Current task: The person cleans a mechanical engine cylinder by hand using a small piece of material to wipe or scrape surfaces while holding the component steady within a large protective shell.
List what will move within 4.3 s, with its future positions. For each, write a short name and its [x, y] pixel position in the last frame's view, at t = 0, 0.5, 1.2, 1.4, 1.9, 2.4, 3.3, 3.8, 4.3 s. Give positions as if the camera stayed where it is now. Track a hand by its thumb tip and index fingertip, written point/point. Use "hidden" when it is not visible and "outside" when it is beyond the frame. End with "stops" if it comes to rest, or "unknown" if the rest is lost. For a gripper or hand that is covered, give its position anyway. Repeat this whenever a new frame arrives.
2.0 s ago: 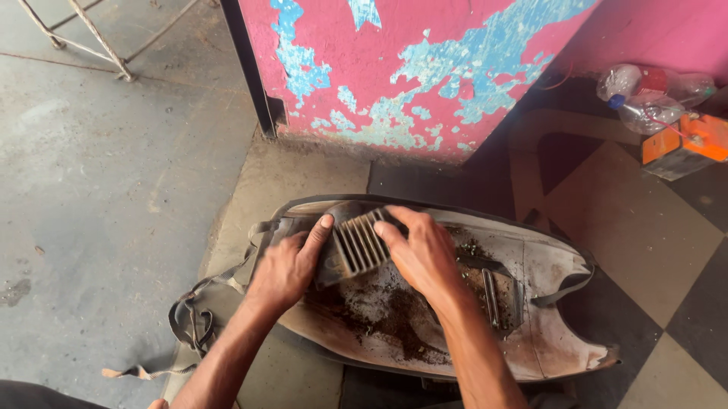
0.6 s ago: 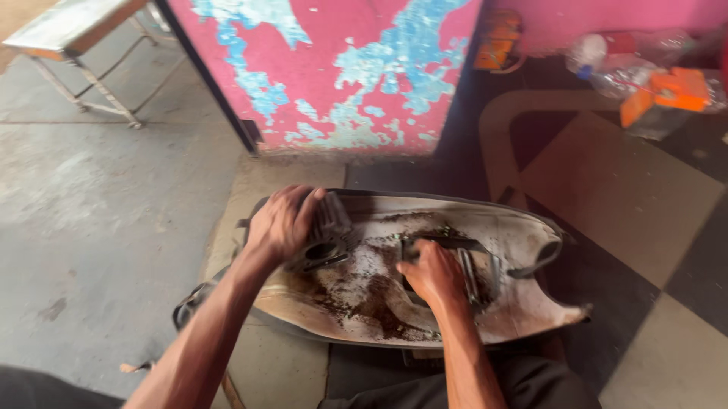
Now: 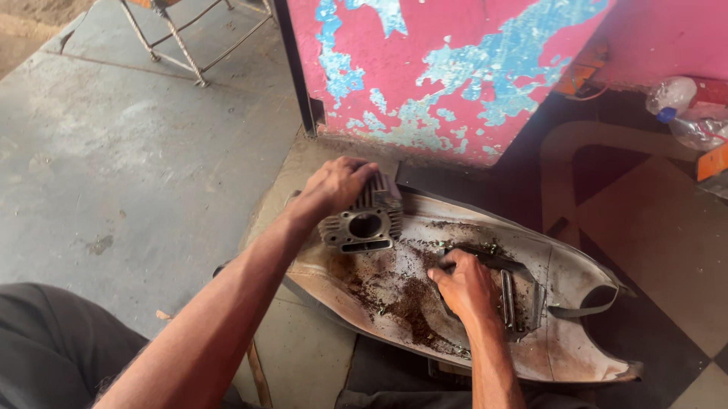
finned metal engine cylinder: [364, 214] [379, 220] [385, 221] [389, 225] [404, 217] [392, 219] stops
thin metal scraper blade: hidden hidden [486, 276] [464, 280] [407, 290] [389, 267] [412, 263] [395, 263] [395, 264]
left hand: [374, 164]/[367, 165] [409, 173]/[390, 187] [418, 173]/[388, 182] [432, 210]/[402, 186] [419, 253]/[401, 181] [411, 245]/[393, 189] [416, 237]/[394, 188] stops
right hand: [432, 274]/[440, 271] [437, 272]/[446, 262] [480, 294]/[500, 277] [487, 290]/[504, 277] [410, 288]/[416, 283] [397, 279]/[390, 273] [412, 278]/[411, 266] [397, 274]/[397, 264] [396, 276]/[391, 265]

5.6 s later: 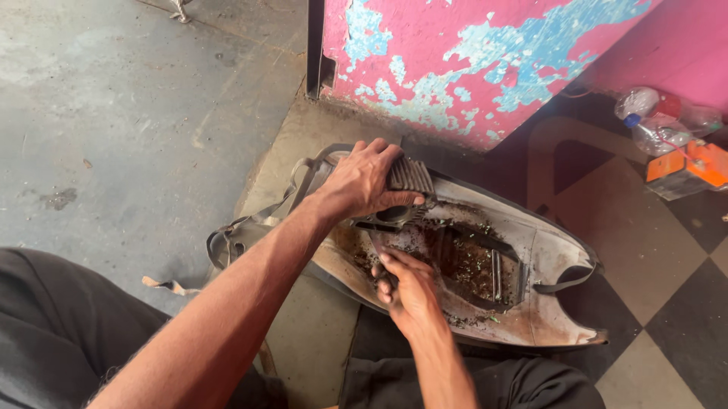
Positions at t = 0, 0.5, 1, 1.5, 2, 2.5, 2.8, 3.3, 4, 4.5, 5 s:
thin metal scraper blade: [379, 247] [419, 260] [446, 275] [410, 237] [400, 224] [399, 229] [398, 229] [398, 231] [383, 251] [395, 240] [389, 245]
left hand: [420, 207]/[396, 157] [417, 205]/[389, 155] [417, 202]/[392, 153] [417, 200]/[390, 153] [417, 203]/[390, 155] [418, 219]/[397, 160] stops
right hand: [388, 259]/[381, 252] [443, 282]/[428, 262] [463, 289]/[454, 275] [418, 257]/[414, 244] [408, 238]/[402, 228] [395, 245]/[399, 218] [395, 248]/[395, 227] [390, 246]/[390, 227] [390, 264]/[385, 255] [395, 255]/[393, 240] [391, 254]/[391, 241]

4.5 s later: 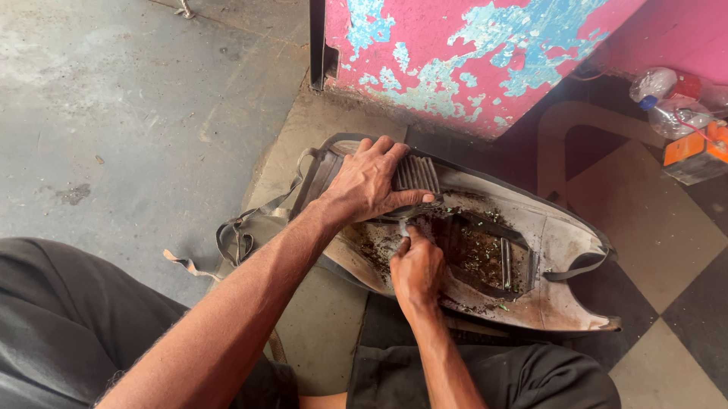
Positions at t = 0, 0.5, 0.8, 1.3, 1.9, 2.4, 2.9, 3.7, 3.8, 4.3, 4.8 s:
thin metal scraper blade: [406, 228] [401, 233] [396, 230] [390, 231] [383, 234] [384, 229] [374, 232] [364, 231] [363, 230] [383, 243] [396, 235]
right hand: [407, 243]/[404, 228] [402, 242]/[402, 230] [399, 240]/[398, 228] [394, 248]/[392, 233] [388, 247]/[384, 232] [381, 248]/[378, 230] [374, 245]/[372, 231] [367, 243]/[363, 237] [369, 243]/[365, 240] [388, 251]/[385, 242] [400, 241]/[394, 231]

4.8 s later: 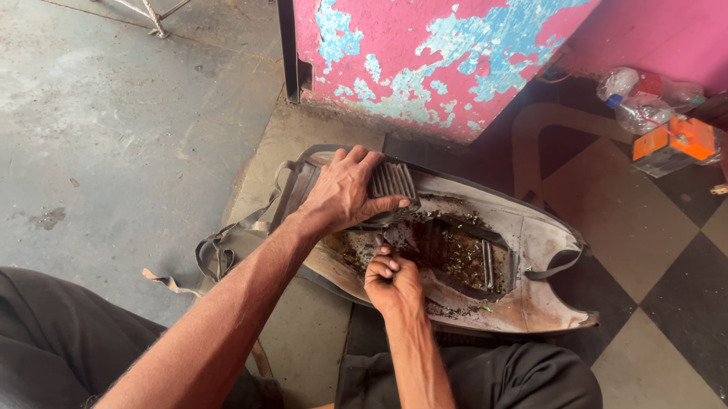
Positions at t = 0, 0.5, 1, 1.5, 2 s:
thin metal scraper blade: [381, 243] [349, 240] [360, 242] [387, 239] [387, 243]
right hand: [385, 250]/[379, 240] [361, 244]/[357, 241] [367, 249]/[364, 243] [389, 251]/[392, 240] [385, 252]/[385, 241]

